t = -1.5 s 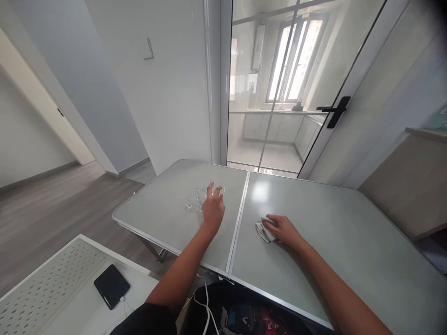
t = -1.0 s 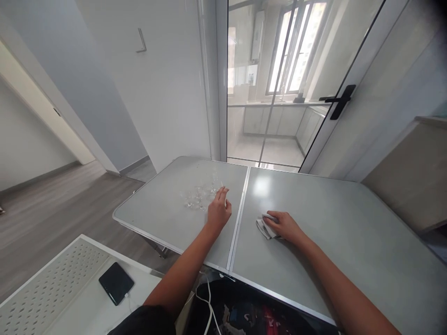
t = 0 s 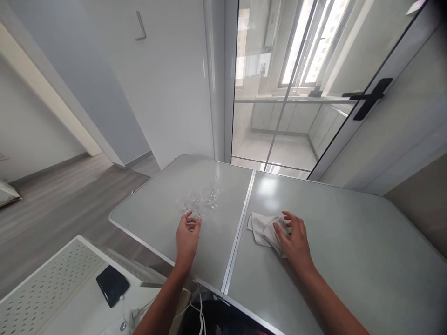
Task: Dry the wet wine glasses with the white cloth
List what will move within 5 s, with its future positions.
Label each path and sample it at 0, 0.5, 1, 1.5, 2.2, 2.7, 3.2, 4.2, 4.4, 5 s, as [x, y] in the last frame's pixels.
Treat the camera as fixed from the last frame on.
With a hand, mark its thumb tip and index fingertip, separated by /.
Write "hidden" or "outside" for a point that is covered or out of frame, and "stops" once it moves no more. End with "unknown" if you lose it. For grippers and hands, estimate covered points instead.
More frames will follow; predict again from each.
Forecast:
white cloth: [266, 231] [268, 225] [288, 215] [287, 215] [292, 229] [286, 230] [285, 221] [291, 228] [291, 224] [305, 218]
clear wine glass: [195, 207] [203, 203] [268, 203] [275, 218] [274, 221] [273, 221] [270, 221] [278, 232] [279, 223] [279, 213]
left hand: [201, 216]/[193, 212] [209, 211]/[203, 210] [265, 209]/[261, 207] [264, 219]/[266, 216] [263, 221]/[265, 219] [265, 222]/[265, 220] [262, 224]/[260, 220] [271, 228]/[264, 235] [269, 226]/[268, 221] [272, 219]/[270, 223]
right hand: [280, 222]/[282, 215] [282, 222]/[276, 222] [300, 212]/[295, 209] [291, 220]/[286, 209] [298, 219]/[288, 206] [292, 230]/[284, 209] [283, 234]/[272, 214] [293, 240]/[282, 220] [298, 231]/[293, 208] [321, 221]/[321, 209]

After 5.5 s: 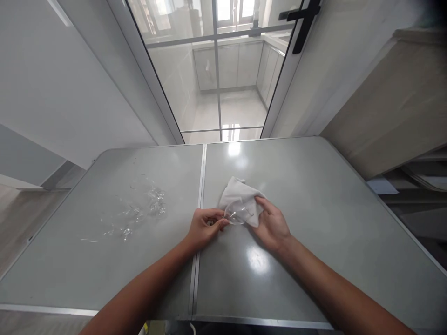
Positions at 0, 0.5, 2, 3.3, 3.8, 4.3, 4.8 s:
white cloth: [241, 200] [237, 209] [236, 214] [232, 227] [251, 203] [243, 219] [241, 226]
clear wine glass: [235, 213] [225, 201] [219, 197] [214, 211] [212, 215] [222, 235] [222, 232]
left hand: [229, 220]/[228, 219] [217, 208]/[219, 219] [216, 206]/[218, 215] [221, 219]/[218, 199] [219, 230]/[211, 202] [232, 251]/[223, 222] [233, 256]/[226, 213]
right hand: [256, 197]/[247, 194] [249, 205]/[233, 203] [250, 210]/[229, 215] [230, 225]/[224, 221] [256, 195]/[251, 197] [236, 214]/[240, 209] [232, 219]/[235, 216]

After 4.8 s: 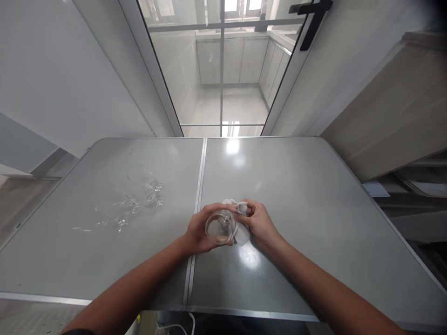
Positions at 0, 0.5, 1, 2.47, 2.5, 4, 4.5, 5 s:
white cloth: [239, 221] [235, 200] [231, 220] [233, 198] [229, 201] [231, 209] [253, 207] [262, 217]
clear wine glass: [221, 226] [219, 210] [222, 219] [222, 213] [220, 213] [221, 204] [217, 201] [217, 197]
left hand: [231, 250]/[226, 207] [227, 219]/[223, 195] [232, 234]/[233, 208] [213, 198]/[227, 198] [213, 198]/[227, 200] [224, 217]/[220, 195] [221, 214]/[212, 192] [220, 208]/[212, 190]
right hand: [231, 214]/[234, 212] [241, 221]/[239, 206] [236, 225]/[228, 196] [244, 222]/[233, 206] [236, 230]/[222, 217] [228, 219]/[228, 218] [250, 209]/[250, 212] [243, 234]/[219, 214]

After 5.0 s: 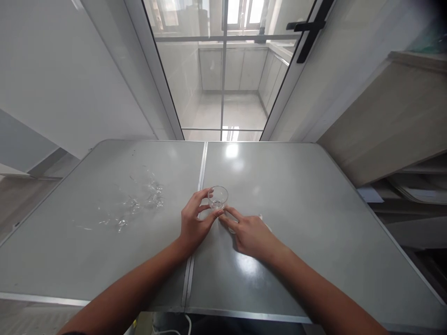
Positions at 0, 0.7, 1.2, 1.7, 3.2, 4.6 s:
white cloth: [261, 219] [269, 221] [260, 197] [250, 207] [251, 197] [240, 222]
clear wine glass: [218, 198] [227, 189] [262, 171] [267, 171] stops
clear wine glass: [155, 196] [155, 196] [155, 196] [150, 200] [228, 205] [230, 219]
left hand: [221, 209]/[213, 191] [222, 208]/[210, 184] [209, 206]/[211, 202] [168, 222]/[153, 214] [216, 214]/[217, 206] [219, 225]/[221, 216]
right hand: [242, 235]/[219, 215] [244, 228]/[228, 204] [265, 204]/[259, 186] [254, 208]/[245, 195] [256, 197]/[256, 198] [247, 234]/[238, 192]

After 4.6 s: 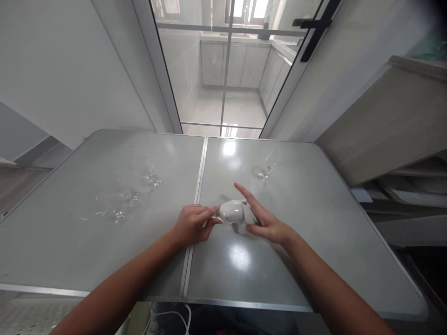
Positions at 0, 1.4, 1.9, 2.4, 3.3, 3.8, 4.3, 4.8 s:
white cloth: [240, 215] [239, 212] [238, 212] [235, 225] [262, 195] [240, 211] [242, 195] [237, 213]
clear wine glass: [229, 213] [228, 209] [228, 211] [229, 225] [232, 206] [237, 219] [227, 198] [232, 219]
left hand: [218, 218]/[221, 209] [217, 217]/[220, 209] [218, 216]/[218, 209] [220, 227]/[214, 235] [223, 215]/[220, 217] [224, 227]/[224, 220] [215, 205]/[216, 212] [224, 225]/[224, 219]
right hand: [246, 227]/[239, 187] [247, 221]/[242, 180] [247, 221]/[236, 185] [241, 231]/[224, 214] [266, 201]/[267, 177] [247, 201]/[236, 207] [244, 213]/[240, 190] [247, 210]/[229, 208]

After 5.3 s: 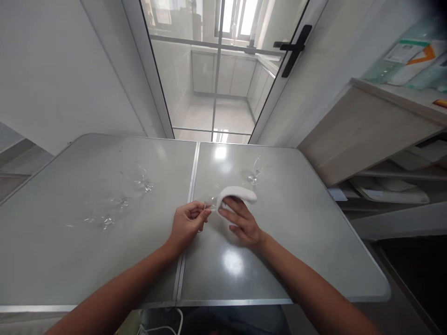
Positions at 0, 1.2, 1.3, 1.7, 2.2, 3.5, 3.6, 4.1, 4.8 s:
white cloth: [236, 195] [217, 217] [217, 217] [222, 204] [220, 234] [216, 218] [217, 218] [221, 233] [225, 218]
clear wine glass: [217, 202] [211, 209] [212, 209] [206, 213] [211, 211] [207, 219] [207, 217] [208, 212] [207, 210]
left hand: [210, 210]/[207, 216] [212, 220]/[218, 220] [211, 221]/[218, 221] [222, 231]/[226, 213] [212, 218]/[210, 196] [209, 230]/[201, 203] [208, 230]/[201, 203] [205, 225]/[206, 199] [205, 222]/[209, 198]
right hand: [230, 228]/[219, 211] [219, 220]/[214, 199] [219, 219]/[214, 201] [223, 219]/[215, 202] [222, 223]/[215, 225] [223, 221]/[215, 216] [221, 222]/[215, 219] [224, 221]/[220, 228] [222, 217]/[218, 220]

